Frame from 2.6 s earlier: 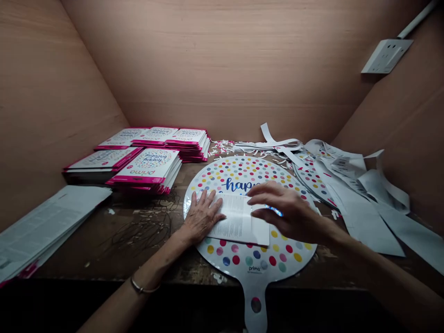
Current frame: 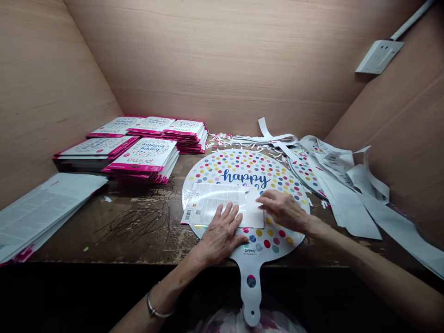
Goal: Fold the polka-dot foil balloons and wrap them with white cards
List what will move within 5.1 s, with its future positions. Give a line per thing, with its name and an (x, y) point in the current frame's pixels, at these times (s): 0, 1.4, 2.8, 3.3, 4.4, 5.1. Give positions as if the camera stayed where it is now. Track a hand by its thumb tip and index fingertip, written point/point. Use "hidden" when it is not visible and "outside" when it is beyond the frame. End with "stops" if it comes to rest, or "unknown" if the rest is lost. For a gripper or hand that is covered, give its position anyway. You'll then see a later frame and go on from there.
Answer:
white and pink card sleeve: (222, 205) (222, 205) (278, 225) (279, 214) (286, 216) (246, 262)
left hand: (248, 240)/(244, 217) (249, 240)/(245, 217) (278, 277)/(274, 243) (277, 247)/(271, 252) (297, 233)/(300, 236) (267, 208)/(263, 209)
right hand: (264, 204)/(261, 203) (251, 212)/(253, 217) (309, 265)/(295, 244) (307, 245)/(304, 250) (325, 238)/(309, 224) (276, 217)/(271, 222)

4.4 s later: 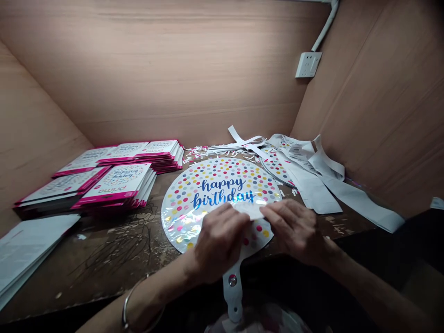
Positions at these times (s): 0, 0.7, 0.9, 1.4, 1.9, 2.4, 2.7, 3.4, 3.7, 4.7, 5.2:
white and pink card sleeve: (248, 214) (226, 258) (226, 253) (181, 207) (150, 175) (128, 152) stops
polka-dot foil balloon: (223, 196) (223, 196) (223, 196) (223, 196) (223, 196) (223, 196) (223, 200) (222, 198) (222, 197) (220, 188) (217, 110)
left hand: (245, 227)/(251, 229) (219, 211)/(219, 213) (202, 217)/(202, 217) unknown
right hand: (274, 225)/(260, 216) (230, 217)/(229, 222) (219, 220)/(223, 224) (236, 221)/(228, 216) unknown

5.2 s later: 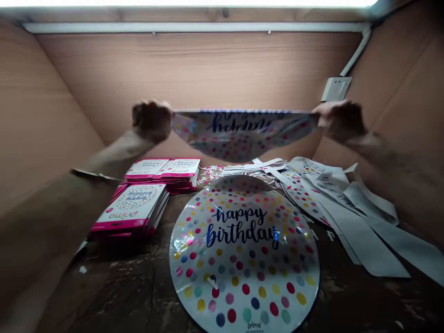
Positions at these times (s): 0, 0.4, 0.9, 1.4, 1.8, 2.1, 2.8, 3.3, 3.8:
polka-dot foil balloon: (241, 131) (255, 180) (269, 256) (246, 248) (244, 241) (243, 244) (227, 248) (235, 264) (225, 243)
right hand: (315, 121)/(314, 116) (340, 227)/(325, 223) (371, 332)/(351, 324) (197, 234)/(194, 234) (198, 234)/(198, 228) (201, 216)/(204, 213) outside/(218, 332) (207, 253)/(197, 239) (224, 206)/(217, 196)

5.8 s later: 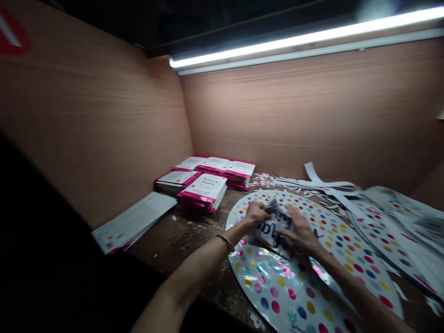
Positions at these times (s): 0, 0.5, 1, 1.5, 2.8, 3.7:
polka-dot foil balloon: (276, 228) (281, 256) (301, 245) (388, 245) hidden (299, 247)
white and pink card sleeve: (135, 219) (132, 220) (135, 222) (274, 250) (255, 245) (259, 248)
left hand: (272, 214)/(269, 214) (163, 234)/(157, 220) (104, 244)/(114, 231) (268, 282)/(259, 272) (317, 293)/(298, 273) (324, 307)/(311, 285)
right hand: (279, 227)/(281, 210) (283, 248)/(280, 247) (304, 240)/(303, 234) (394, 246)/(403, 242) unknown

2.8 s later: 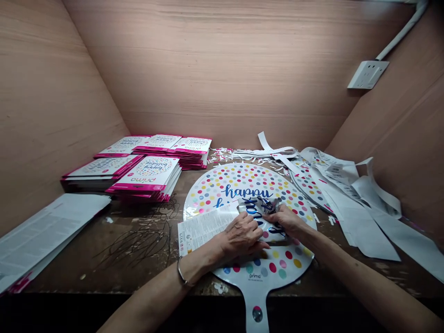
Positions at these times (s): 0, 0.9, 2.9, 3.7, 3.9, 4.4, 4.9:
white and pink card sleeve: (212, 228) (215, 231) (215, 223) (228, 234) (238, 233) (239, 227) (237, 228)
left hand: (268, 248)/(254, 237) (273, 259)/(264, 244) (208, 232)/(212, 211) (222, 229)/(222, 211) (230, 228)/(228, 211) (251, 243)/(248, 223) (251, 243)/(247, 224)

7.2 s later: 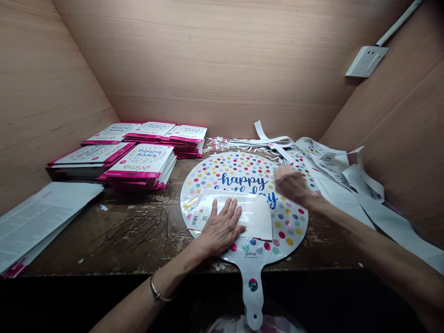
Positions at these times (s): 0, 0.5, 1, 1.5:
white and pink card sleeve: (232, 215) (231, 219) (225, 217) (223, 226)
left hand: (243, 226)/(242, 209) (236, 218)/(230, 224) (221, 275)/(225, 257) (206, 283)/(220, 274)
right hand: (280, 178)/(279, 184) (293, 264)/(276, 248) (249, 260)/(244, 252) (244, 276)/(240, 264)

